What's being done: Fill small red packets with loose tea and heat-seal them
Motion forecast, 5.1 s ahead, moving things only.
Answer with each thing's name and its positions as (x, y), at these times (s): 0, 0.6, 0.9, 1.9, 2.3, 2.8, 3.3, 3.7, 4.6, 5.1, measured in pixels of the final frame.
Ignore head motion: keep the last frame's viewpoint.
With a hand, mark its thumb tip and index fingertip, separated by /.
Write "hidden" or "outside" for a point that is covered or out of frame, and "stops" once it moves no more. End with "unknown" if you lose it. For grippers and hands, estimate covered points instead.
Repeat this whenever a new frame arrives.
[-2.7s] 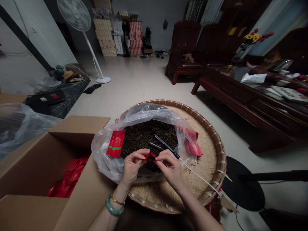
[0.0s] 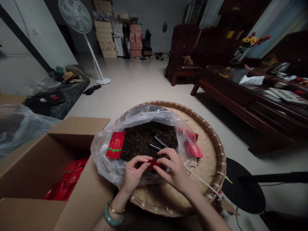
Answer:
red tea packet with green stripe: (152, 164) (150, 166) (148, 171) (150, 176) (152, 166) (152, 166) (150, 169) (150, 170) (144, 164) (148, 168)
black handheld heat sealer: (162, 144) (162, 144) (162, 144) (162, 144) (162, 144) (162, 144) (162, 144) (162, 144) (166, 143) (159, 155)
left hand: (149, 162)/(149, 163) (148, 158)/(145, 159) (149, 159)/(147, 158) (157, 170)/(154, 165) (156, 184)/(152, 178) (153, 184)/(151, 178) (157, 171)/(156, 170) (159, 171)/(157, 168) (153, 161)/(150, 159) (158, 167)/(153, 163)
right hand: (157, 165)/(155, 164) (154, 160)/(156, 156) (154, 160)/(155, 159) (152, 161)/(152, 160) (156, 154)/(159, 159) (150, 153)/(155, 157) (148, 151)/(153, 158) (150, 149)/(153, 155) (167, 150)/(165, 141) (160, 160)/(155, 157)

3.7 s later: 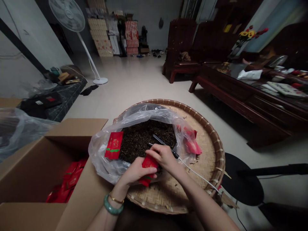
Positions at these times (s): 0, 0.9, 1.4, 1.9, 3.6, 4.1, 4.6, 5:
red tea packet with green stripe: (149, 169) (143, 164) (147, 167) (147, 163) (149, 168) (143, 163) (139, 163) (33, 191)
black handheld heat sealer: (161, 142) (164, 142) (156, 155) (158, 151) (162, 152) stops
left hand: (158, 170)/(156, 167) (152, 161)/(149, 158) (156, 166)/(152, 162) (156, 167)/(152, 162) (157, 175)/(153, 171) (151, 163)/(147, 161) (142, 160)/(143, 156) (117, 151)/(112, 143)
right hand: (148, 149)/(152, 155) (166, 149)/(164, 140) (158, 159)/(154, 156) (160, 153)/(157, 150) (165, 151)/(161, 154) unknown

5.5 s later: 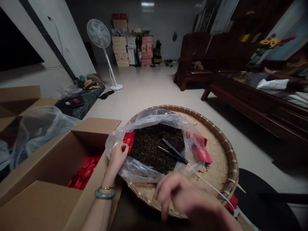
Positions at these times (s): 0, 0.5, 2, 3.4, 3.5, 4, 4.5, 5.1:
red tea packet with green stripe: (128, 142) (139, 142) (148, 154) (148, 153) (147, 151) (146, 152) (148, 152) (145, 148)
left hand: (127, 146)/(128, 147) (138, 150)/(137, 151) (146, 152)/(145, 151) (148, 155)/(150, 145) (147, 153)/(148, 144) (146, 154)/(144, 142) (144, 156)/(149, 147) (142, 150)/(144, 149)

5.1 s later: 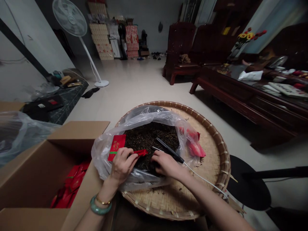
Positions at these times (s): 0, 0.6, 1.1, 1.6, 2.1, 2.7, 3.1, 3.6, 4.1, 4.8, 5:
red tea packet with green stripe: (139, 153) (140, 153) (145, 150) (148, 153) (150, 155) (149, 155) (150, 155) (149, 155) (148, 155) (148, 157) (150, 157)
handful of loose dark tea leaves: hidden (157, 155) (159, 154) (163, 149) (155, 147) (154, 149) (153, 148) hidden hidden hidden hidden
left hand: (136, 156)/(138, 155) (136, 154)/(136, 154) (140, 153)/(142, 153) (147, 155)/(148, 156) (148, 156)/(148, 155) (147, 156)/(148, 155) (149, 157)/(148, 157) (148, 157)/(148, 157) (146, 156)/(147, 156) stops
right hand: (158, 168)/(153, 164) (157, 156)/(157, 152) (165, 152)/(159, 146) (166, 143)/(162, 143) (161, 153)/(151, 141) (156, 153)/(150, 150) (155, 152)/(149, 146) (153, 152)/(149, 149) (151, 152)/(148, 149) (152, 158)/(150, 156) (155, 154)/(151, 154)

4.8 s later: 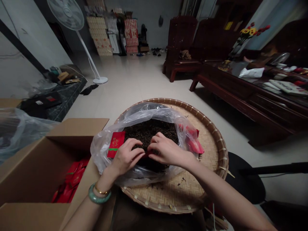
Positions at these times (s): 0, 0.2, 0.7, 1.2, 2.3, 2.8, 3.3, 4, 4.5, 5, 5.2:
red tea packet with green stripe: (147, 154) (149, 154) (150, 153) (148, 154) (147, 154) (147, 154) (151, 152) (152, 159) (151, 162) (147, 156) (147, 157)
left hand: (142, 153)/(144, 152) (143, 153)/(144, 153) (146, 156)/(148, 154) (145, 157)/(148, 157) (144, 154)/(146, 154) (147, 155)/(146, 140) (154, 166)/(152, 158) (156, 158)/(154, 158) (160, 162)/(158, 159) (155, 156)/(153, 151) (155, 156)/(152, 151)
right hand: (150, 155)/(149, 153) (154, 151)/(150, 150) (152, 151)/(146, 147) (149, 154)/(145, 153) (151, 156)/(148, 151) (154, 146)/(151, 146) (153, 141)/(162, 149) (147, 146)/(154, 152) (147, 148)/(153, 151) (162, 150)/(161, 139) (162, 149)/(162, 140)

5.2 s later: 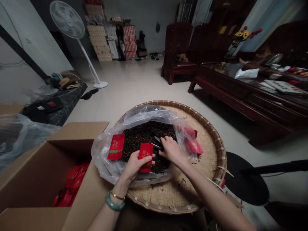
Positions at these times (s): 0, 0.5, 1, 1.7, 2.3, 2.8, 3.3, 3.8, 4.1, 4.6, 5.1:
red tea packet with green stripe: (146, 157) (148, 158) (149, 161) (150, 158) (148, 160) (149, 157) (151, 161) (150, 158) (149, 166) (150, 154) (60, 179)
black handheld heat sealer: (159, 143) (159, 149) (156, 150) (162, 143) (157, 147) (163, 139) (161, 140) (157, 140) stops
left hand: (154, 156)/(151, 152) (156, 159)/(154, 154) (157, 163)/(155, 159) (157, 162)/(155, 159) (157, 161)/(154, 159) (156, 159)/(154, 156) (160, 164)/(157, 160) (158, 160)/(155, 157) (153, 149)/(152, 151) (139, 142)/(147, 143) (129, 147)/(131, 142)
right hand: (161, 150)/(161, 141) (161, 156)/(155, 144) (157, 157)/(150, 149) (161, 151)/(155, 141) (158, 152)/(151, 146) (164, 145)/(162, 136) (145, 147)/(150, 148) (155, 141)/(154, 144) (151, 152)/(154, 154) (153, 156)/(155, 143) (129, 146)/(125, 134)

